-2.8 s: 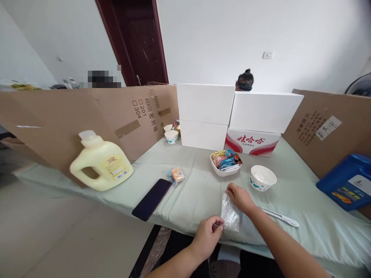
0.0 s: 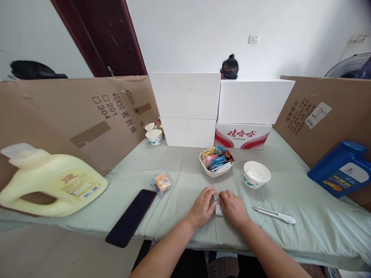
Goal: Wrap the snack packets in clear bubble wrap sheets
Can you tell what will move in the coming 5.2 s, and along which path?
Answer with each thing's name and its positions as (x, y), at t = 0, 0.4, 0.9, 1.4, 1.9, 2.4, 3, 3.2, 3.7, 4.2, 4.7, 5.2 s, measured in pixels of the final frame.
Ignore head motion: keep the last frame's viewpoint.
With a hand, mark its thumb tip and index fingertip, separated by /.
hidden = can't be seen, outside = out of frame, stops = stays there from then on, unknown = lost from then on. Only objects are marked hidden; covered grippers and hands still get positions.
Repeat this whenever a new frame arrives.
clear bubble wrap sheet: (218, 205) (226, 205) (220, 209) (250, 172) hidden hidden hidden hidden hidden hidden hidden hidden
clear bubble wrap sheet: (161, 183) (161, 183) (161, 183) (161, 183) (161, 183) (166, 184) (225, 210) (221, 212) (236, 220) (218, 219) (215, 217) (212, 198)
blue and orange snack packet: (162, 183) (162, 183) (162, 183) (162, 183) (162, 183) (166, 184) (224, 212) (221, 213) (227, 216) (212, 218) (213, 218) (209, 202)
white utility knife: (275, 215) (275, 215) (275, 215) (275, 215) (275, 215) (275, 215) (264, 205) (269, 210) (281, 222) (288, 226) stops
left hand: (215, 203)/(220, 194) (218, 208)/(222, 208) (210, 202)/(215, 202) (211, 203)/(216, 203) (208, 200)/(213, 198) (172, 177)/(169, 173) (210, 217)/(216, 213) (214, 218)/(215, 211) (223, 226)/(223, 196) (200, 206)/(195, 202) (192, 206)/(195, 204) (201, 202)/(205, 195)
right hand: (222, 197)/(220, 199) (237, 194)/(233, 191) (223, 219)/(217, 219) (249, 172)/(251, 169) (251, 183)/(250, 184) (269, 199)/(267, 203) (261, 205)/(253, 200) (236, 211)/(226, 207) (276, 220)/(270, 216) (244, 217)/(237, 217) (240, 216)/(233, 213) (228, 204)/(225, 204)

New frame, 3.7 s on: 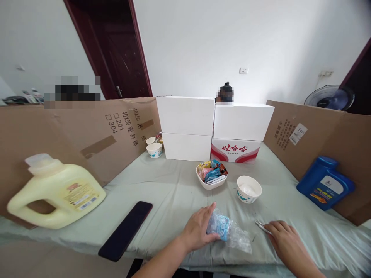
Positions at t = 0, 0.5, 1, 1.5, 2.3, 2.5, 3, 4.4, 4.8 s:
clear bubble wrap sheet: (228, 231) (212, 230) (208, 225) (206, 209) (205, 213) (204, 211) (201, 218) (205, 216) (205, 216)
blue and orange snack packet: (220, 227) (206, 229) (206, 226) (203, 213) (207, 230) (208, 232) (205, 153) (216, 163) (216, 163)
white utility knife: (271, 232) (278, 237) stops
left hand: (217, 238)/(217, 207) (194, 216)/(190, 212) (187, 215)/(190, 213) (196, 213)/(200, 206) (212, 232)/(207, 216) (212, 241)/(212, 217) (204, 160)/(204, 148) (216, 163)/(218, 159) (213, 163)/(217, 159)
right hand: (267, 231)/(262, 228) (236, 227)/(230, 228) (231, 224)/(225, 222) (222, 215)/(219, 215) (219, 232)/(218, 230) (218, 233)/(219, 234) (219, 235)/(217, 234) unknown

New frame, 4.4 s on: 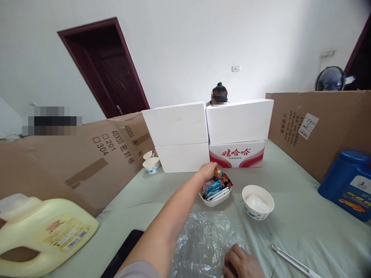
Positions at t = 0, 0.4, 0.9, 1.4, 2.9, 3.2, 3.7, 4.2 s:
clear bubble wrap sheet: (206, 245) (206, 245) (206, 245) (206, 245) (210, 266) (211, 265) (212, 253) (209, 248)
left hand: (217, 173)/(218, 168) (213, 174)/(218, 168) (219, 173)/(219, 173) (215, 175)/(219, 172) outside outside (175, 238)/(176, 239) (177, 229)/(178, 220)

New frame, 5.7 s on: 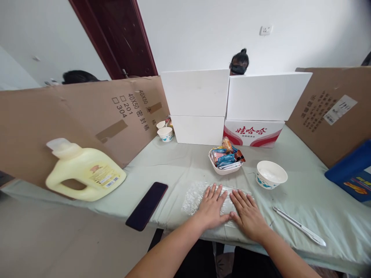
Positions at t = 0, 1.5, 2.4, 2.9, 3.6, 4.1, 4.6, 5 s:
clear bubble wrap sheet: (220, 202) (224, 206) (224, 204) (232, 218) (240, 221) (227, 211) (231, 214) (230, 215)
left hand: (230, 213)/(226, 191) (192, 193)/(194, 193) (221, 208)/(222, 193) (223, 219)/(229, 214) (233, 254)/(243, 242) (226, 222)/(229, 221) (223, 208)/(221, 211) (222, 208)/(223, 209)
right hand: (231, 212)/(228, 195) (258, 214)/(255, 211) (228, 220)/(227, 200) (263, 247)/(252, 230) (241, 202)/(237, 206) (225, 196)/(226, 200) (227, 194)/(227, 196) (225, 193)/(226, 197)

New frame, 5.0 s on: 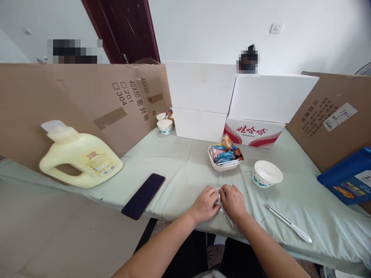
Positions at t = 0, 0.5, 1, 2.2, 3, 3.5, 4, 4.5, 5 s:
clear bubble wrap sheet: (224, 210) (230, 206) (229, 214) (223, 205) (227, 205) (231, 206) hidden hidden hidden
white paper bowl with teal pattern: (267, 175) (267, 175) (267, 175) (267, 175) (267, 175) (267, 175) (267, 175) (281, 171) (294, 147)
left hand: (217, 203)/(218, 204) (218, 204)/(221, 204) (222, 207)/(224, 206) (216, 207)/(227, 193) (222, 206)/(221, 200) stops
right hand: (222, 189)/(222, 193) (234, 194)/(234, 189) (241, 234)/(229, 220) (227, 198)/(228, 201) (237, 195)/(235, 193) (238, 204)/(232, 204) (255, 171)/(258, 167) (273, 178)/(273, 181) (248, 162)/(247, 158)

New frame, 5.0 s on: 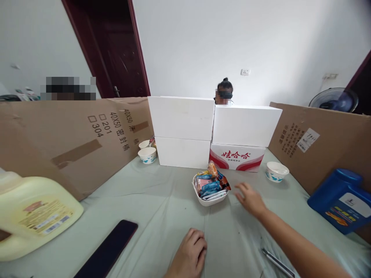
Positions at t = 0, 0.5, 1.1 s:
white tray of snack packets: (210, 189) (214, 190) (282, 201)
right hand: (237, 192)/(235, 186) (223, 201)/(221, 201) (294, 215)/(292, 218)

